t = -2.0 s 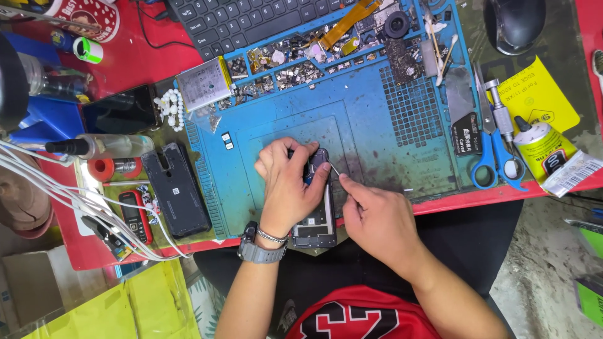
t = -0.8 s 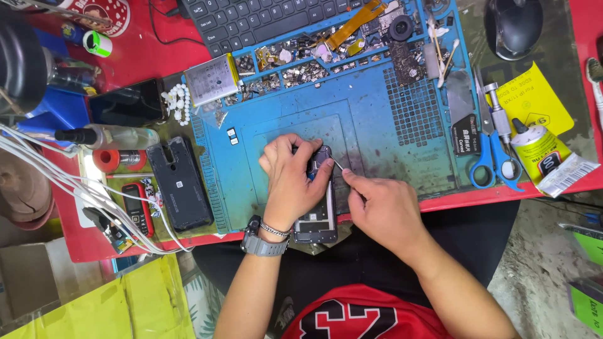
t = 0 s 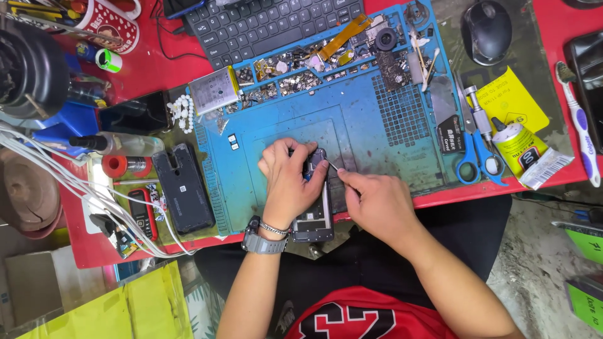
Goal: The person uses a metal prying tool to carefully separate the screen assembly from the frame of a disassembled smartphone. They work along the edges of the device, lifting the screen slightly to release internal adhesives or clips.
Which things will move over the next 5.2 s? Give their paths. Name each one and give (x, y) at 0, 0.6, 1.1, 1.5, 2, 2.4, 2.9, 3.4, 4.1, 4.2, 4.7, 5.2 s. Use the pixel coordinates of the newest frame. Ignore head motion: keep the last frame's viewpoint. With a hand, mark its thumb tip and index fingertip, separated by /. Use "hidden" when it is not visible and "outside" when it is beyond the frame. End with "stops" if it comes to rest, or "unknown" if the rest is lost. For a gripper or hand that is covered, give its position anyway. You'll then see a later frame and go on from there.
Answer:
right hand: (349, 186)/(339, 182) (353, 182)/(342, 181) (350, 182)/(336, 176) (348, 183)/(339, 178) (342, 179)/(334, 171) (344, 187)/(339, 175) (343, 185)/(335, 177) (342, 192)/(332, 177) (343, 183)/(338, 169) (344, 186)/(339, 171) (343, 184)/(335, 174) (345, 184)/(334, 173)

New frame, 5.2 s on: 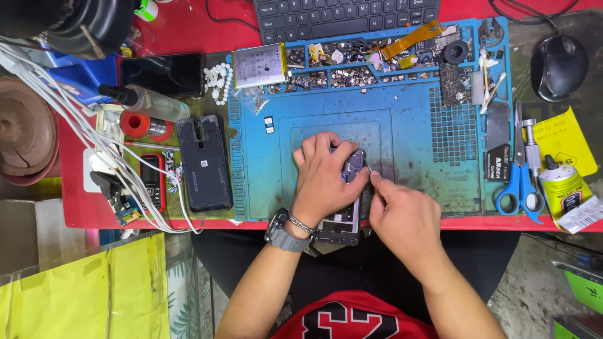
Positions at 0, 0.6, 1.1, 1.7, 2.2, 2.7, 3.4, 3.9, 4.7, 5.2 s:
disassembled black smartphone: (343, 197) (342, 196) (343, 196) (342, 196) (342, 196) (342, 196) (340, 191) (342, 193) (339, 200) (325, 185)
thin metal prying tool: (374, 176) (379, 178) (374, 173) (375, 173) (376, 173) (379, 168) (380, 166) (396, 242) (431, 182) (430, 180)
left hand: (366, 173)/(355, 150) (369, 174)/(357, 151) (368, 172)/(356, 150) (366, 168)/(355, 149) (365, 167)/(355, 149) (366, 164)/(355, 149) (365, 174)/(351, 146) (371, 248)/(360, 247) (306, 268)/(330, 256) (308, 234)/(362, 204)
right hand: (382, 192)/(371, 178) (381, 191)/(376, 178) (378, 191)/(370, 177) (380, 188)/(372, 177) (381, 188)/(372, 177) (385, 182)/(374, 171) (387, 172)/(376, 166) (399, 252)/(384, 237) (432, 194)/(431, 178) (432, 192)/(429, 177)

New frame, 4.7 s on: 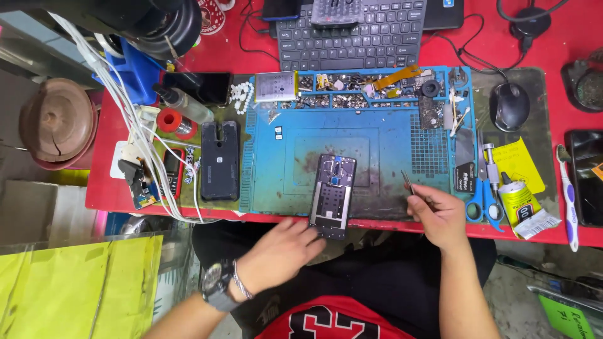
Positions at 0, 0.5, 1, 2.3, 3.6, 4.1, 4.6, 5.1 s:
disassembled black smartphone: (333, 196) (322, 187) (306, 191) (329, 179) stops
thin metal prying tool: (412, 189) (410, 186) (413, 187) (411, 185) (370, 218) (368, 218) (366, 214) (368, 222)
left hand: (298, 253)/(321, 244) (303, 228)/(353, 205) (331, 219)/(333, 177) (325, 154)/(316, 145) (361, 212)/(337, 152) stops
right hand: (412, 199)/(412, 186) (412, 197)/(410, 184) (413, 196)/(413, 184) (412, 197)/(412, 184) (379, 233)/(371, 220) (380, 235)/(370, 223) (374, 227)/(367, 216) (378, 238)/(369, 224)

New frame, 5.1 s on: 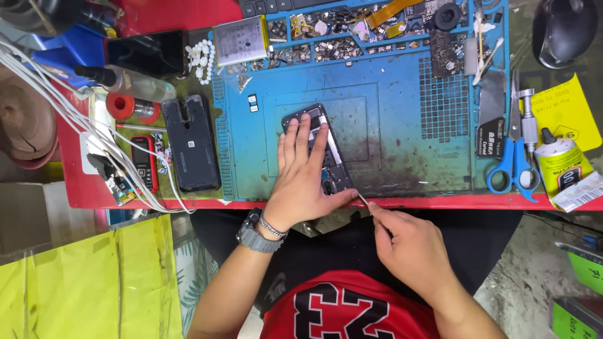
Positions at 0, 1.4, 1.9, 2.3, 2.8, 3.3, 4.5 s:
thin metal prying tool: (367, 204) (366, 183) (364, 201) stops
right hand: (379, 223)/(370, 206) (373, 199)/(364, 186) (376, 221)/(364, 200) (372, 217)/(362, 196) (372, 225)/(364, 201) (375, 222)/(365, 201) (378, 216)/(365, 200)

